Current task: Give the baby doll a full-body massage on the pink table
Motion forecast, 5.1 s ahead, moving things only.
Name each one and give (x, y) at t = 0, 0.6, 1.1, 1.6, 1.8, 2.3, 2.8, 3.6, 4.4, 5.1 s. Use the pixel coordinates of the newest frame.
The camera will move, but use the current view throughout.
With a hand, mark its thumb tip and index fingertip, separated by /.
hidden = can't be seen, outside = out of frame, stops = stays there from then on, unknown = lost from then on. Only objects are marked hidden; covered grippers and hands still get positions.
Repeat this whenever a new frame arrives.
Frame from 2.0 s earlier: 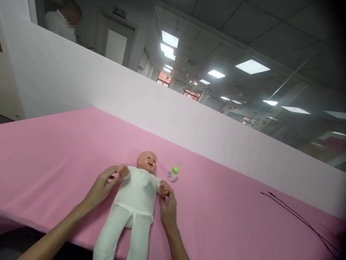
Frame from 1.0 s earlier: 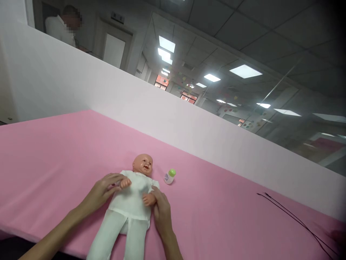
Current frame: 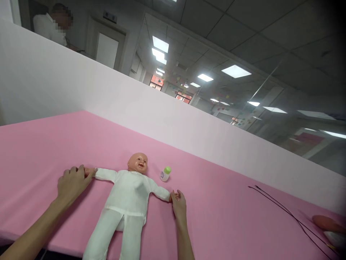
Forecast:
left hand: (92, 170)/(82, 174) (160, 158)/(165, 166) (163, 164)/(174, 172) unknown
right hand: (172, 190)/(176, 190) (170, 176)/(169, 167) (158, 177)/(161, 164) (146, 187)/(150, 167) (149, 183)/(153, 168) (149, 177)/(154, 169) (151, 189)/(159, 183) (172, 193)/(174, 194) (152, 213)/(149, 212) (153, 167)/(150, 173)

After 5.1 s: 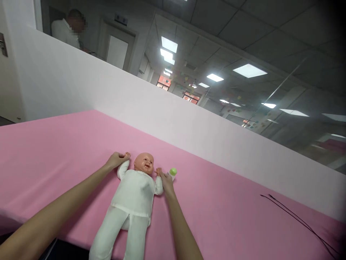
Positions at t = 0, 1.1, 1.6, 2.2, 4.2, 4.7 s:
left hand: (131, 157)/(125, 163) (125, 167)/(125, 166) (121, 175)/(125, 172) (118, 185)/(122, 181) (103, 161)/(102, 158) (171, 162)/(172, 172)
right hand: (159, 168)/(156, 174) (161, 180)/(160, 175) (158, 191)/(157, 183) (160, 196)/(158, 187) (180, 189)/(182, 187) (173, 176)/(176, 167)

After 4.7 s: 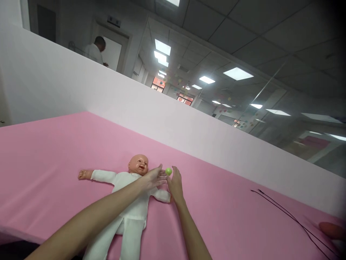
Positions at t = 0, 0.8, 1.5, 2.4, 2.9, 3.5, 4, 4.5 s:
left hand: (166, 162)/(167, 172) (152, 161)/(167, 169) unknown
right hand: (168, 175)/(170, 166) (156, 175)/(159, 164) (137, 191)/(145, 169) (141, 193)/(148, 183) (131, 193)/(135, 176) (136, 204)/(139, 189) (141, 188)/(147, 180) (134, 195)/(138, 182)

